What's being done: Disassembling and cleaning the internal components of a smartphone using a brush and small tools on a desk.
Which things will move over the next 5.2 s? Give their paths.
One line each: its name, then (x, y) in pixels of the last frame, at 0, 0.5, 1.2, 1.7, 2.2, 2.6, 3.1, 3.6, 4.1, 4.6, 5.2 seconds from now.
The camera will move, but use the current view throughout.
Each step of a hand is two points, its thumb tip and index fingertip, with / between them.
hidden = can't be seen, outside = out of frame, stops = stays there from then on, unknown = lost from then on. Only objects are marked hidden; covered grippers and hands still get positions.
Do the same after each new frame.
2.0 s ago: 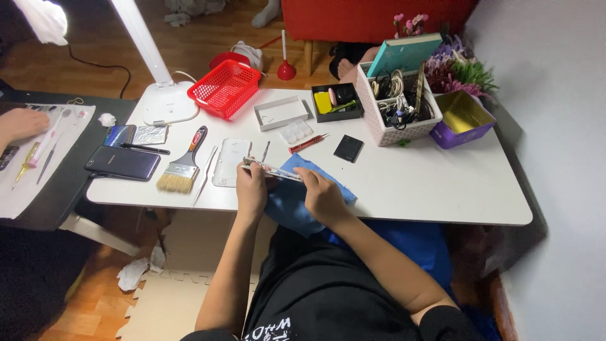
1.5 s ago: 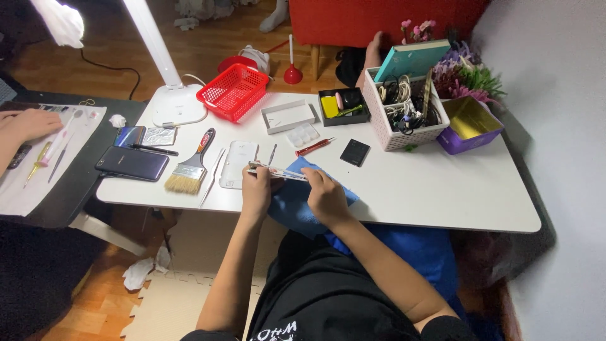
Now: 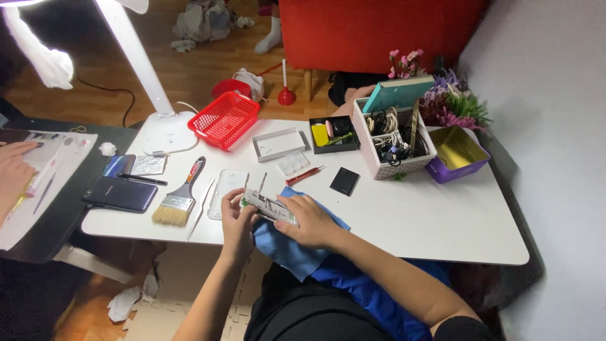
smartphone body with green circuit board: (268, 207) (273, 204) (281, 191) (283, 184) (285, 189) (280, 186) (298, 199) (302, 202) (298, 199) (286, 190) (269, 180)
white phone midframe: (270, 207) (279, 178) (294, 128) (276, 133) (282, 144) (283, 157) (286, 178) (300, 185) (291, 180) (285, 173) (335, 164)
left hand: (257, 203)/(243, 189) (262, 205)/(245, 196) (284, 189)/(269, 178) (282, 182)/(278, 171) (278, 186)/(274, 204) (272, 184)/(274, 200) (280, 185)/(285, 197) (284, 188)/(289, 195) (281, 185)/(289, 186) (267, 181)/(275, 187) (247, 181)/(254, 176)
right hand: (276, 225)/(278, 198) (287, 212)/(278, 194) (285, 201)/(268, 174) (289, 200)/(286, 171) (288, 197)/(288, 164) (279, 200)/(282, 170) (289, 156)/(293, 167) (294, 165)/(302, 170) (302, 164)/(307, 174) (308, 159)/(317, 173) (323, 139)/(326, 135)

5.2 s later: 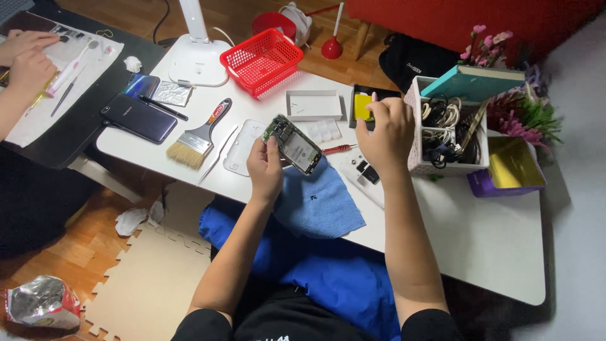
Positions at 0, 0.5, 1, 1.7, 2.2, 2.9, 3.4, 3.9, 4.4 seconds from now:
smartphone body with green circuit board: (293, 145) (283, 138) (287, 147) (296, 162) (297, 163) (298, 162) (298, 163) (294, 161) (306, 192)
light blue cleaning cloth: (317, 201) (315, 203) (318, 198) (326, 192) stops
left hand: (269, 141)/(277, 137) (260, 136)/(267, 132) (258, 141)/(267, 138) (276, 148)/(283, 146) (278, 148)/(285, 145) (276, 148)/(283, 146) (278, 145)/(286, 145) (270, 145)/(281, 144) (295, 165)/(302, 169)
right hand: (364, 116)/(369, 112) (310, 197)/(311, 196) (321, 180)/(321, 179) (338, 141)/(331, 138) (357, 123)/(351, 113) (360, 113)/(358, 108) (329, 132)/(325, 126) (320, 159)/(313, 159) (321, 148)/(314, 144)

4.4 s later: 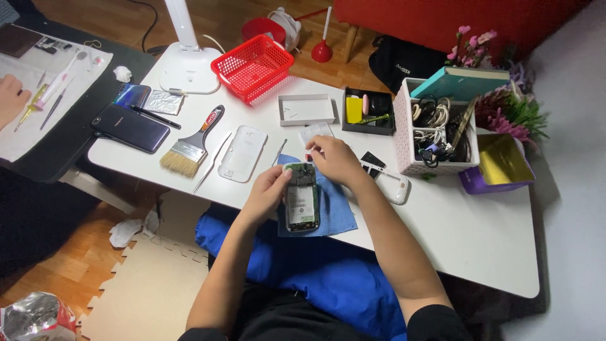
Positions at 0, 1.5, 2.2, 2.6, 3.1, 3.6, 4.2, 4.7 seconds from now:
smartphone body with green circuit board: (301, 196) (300, 192) (302, 186) (300, 183) (288, 184) (304, 189) (297, 178) (310, 173)
white phone midframe: (384, 182) (384, 182) (372, 178) (380, 197) (294, 178) (302, 185) (292, 175) (313, 168)
left hand: (290, 169)/(297, 173) (285, 170)/(294, 169) (282, 166)/(292, 162) (280, 164)/(290, 159) (260, 158)/(285, 156) (292, 179)/(295, 165) (267, 160)/(280, 169) (312, 189)/(317, 223)
right hand: (314, 152)/(307, 148) (326, 103)/(327, 104) (365, 194)/(371, 163) (367, 197)/(367, 175) (298, 161)/(302, 159) (304, 158)/(302, 168) (329, 184)/(329, 214) (330, 190)/(327, 227)

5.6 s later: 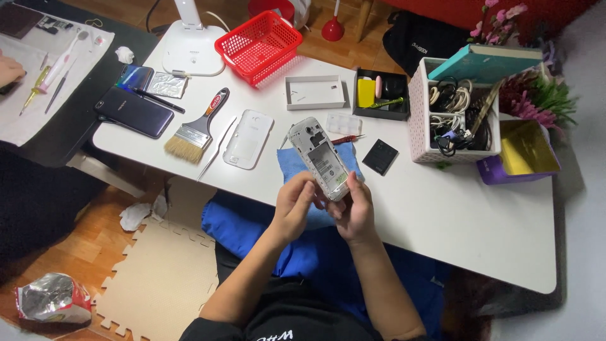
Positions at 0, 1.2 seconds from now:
smartphone body with green circuit board: (320, 159) (309, 175)
white phone midframe: (320, 157) (312, 175)
left hand: (311, 183)/(325, 192) (319, 187)/(301, 139)
right hand: (351, 172)/(334, 189) (307, 204)/(313, 215)

